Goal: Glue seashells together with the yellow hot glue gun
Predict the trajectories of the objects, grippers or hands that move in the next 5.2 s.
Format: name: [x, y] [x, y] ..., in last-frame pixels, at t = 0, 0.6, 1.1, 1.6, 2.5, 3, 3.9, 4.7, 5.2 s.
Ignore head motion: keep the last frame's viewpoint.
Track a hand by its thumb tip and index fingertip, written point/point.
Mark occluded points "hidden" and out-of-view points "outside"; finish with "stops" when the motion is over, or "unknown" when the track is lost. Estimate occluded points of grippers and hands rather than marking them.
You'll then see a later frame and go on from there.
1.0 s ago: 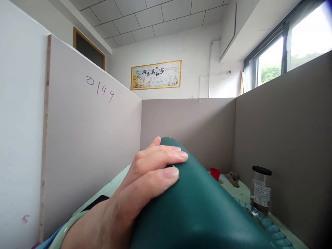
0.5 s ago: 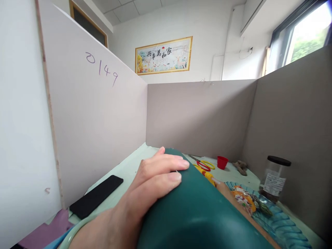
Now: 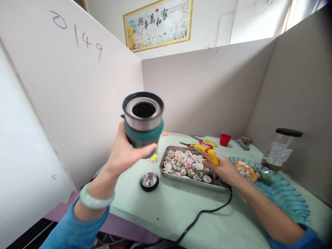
round steel and black bottle lid: [149, 182] [149, 182] [149, 182] [145, 158] [133, 128] [127, 114] stops
yellow hot glue gun: [207, 154] [208, 154] [208, 155] [207, 154] [212, 149] [218, 147] [219, 147] [226, 146] [225, 146]
right hand: [204, 160]/[205, 162] [203, 160]/[205, 160] [204, 161]/[205, 160] [203, 161]/[205, 161] [206, 157]/[205, 156] [211, 154]/[210, 152] [211, 154]/[211, 153] [216, 151]/[215, 150] [215, 152]/[215, 150]

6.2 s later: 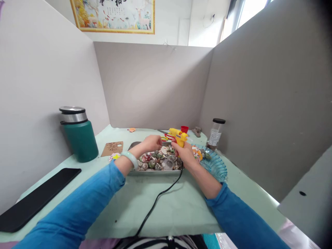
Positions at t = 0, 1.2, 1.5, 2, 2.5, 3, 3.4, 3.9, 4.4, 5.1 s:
yellow hot glue gun: [179, 137] [170, 138] [171, 138] [170, 138] [171, 138] [173, 136] [175, 135] stops
left hand: [160, 148]/[162, 146] [156, 144]/[155, 146] [156, 145]/[155, 146] [158, 147]/[159, 147] [158, 148]/[158, 147] [151, 142]/[151, 150] [156, 148]/[155, 148] [156, 147]/[157, 146] stops
right hand: [172, 143]/[172, 142] [163, 148]/[163, 144] [166, 146]/[166, 143] [162, 146]/[163, 143] [162, 146]/[163, 142] [163, 144]/[165, 140] [165, 144]/[166, 139] stops

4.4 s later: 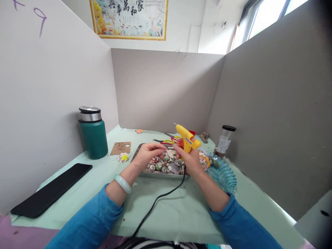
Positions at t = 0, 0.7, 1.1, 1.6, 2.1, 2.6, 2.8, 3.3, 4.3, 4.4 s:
yellow hot glue gun: [188, 139] [187, 138] [188, 138] [187, 139] [185, 140] [184, 140] [183, 141] [176, 147] [174, 148] [173, 148]
small seashell: [165, 148] [165, 147] [165, 147] [167, 150] [167, 150] [165, 148] [161, 142] [157, 140] stops
left hand: [165, 150]/[165, 149] [164, 149]/[168, 149] [165, 149]/[168, 149] [167, 151]/[167, 149] [167, 151]/[168, 149] [166, 149]/[166, 149] [162, 144]/[161, 144] [157, 141]/[156, 140] stops
right hand: [176, 146]/[177, 141] [176, 146]/[177, 141] [177, 146]/[178, 141] [176, 147]/[177, 142] [174, 148]/[175, 143] [173, 147]/[174, 142] [174, 148]/[173, 145] [169, 155]/[169, 151] stops

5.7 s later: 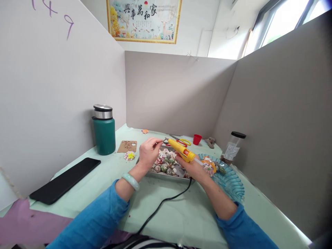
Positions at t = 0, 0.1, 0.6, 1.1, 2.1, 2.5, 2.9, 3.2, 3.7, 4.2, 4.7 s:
yellow hot glue gun: [182, 150] [180, 151] [180, 151] [182, 150] [179, 152] [179, 151] [181, 150] [180, 151] [178, 153] stops

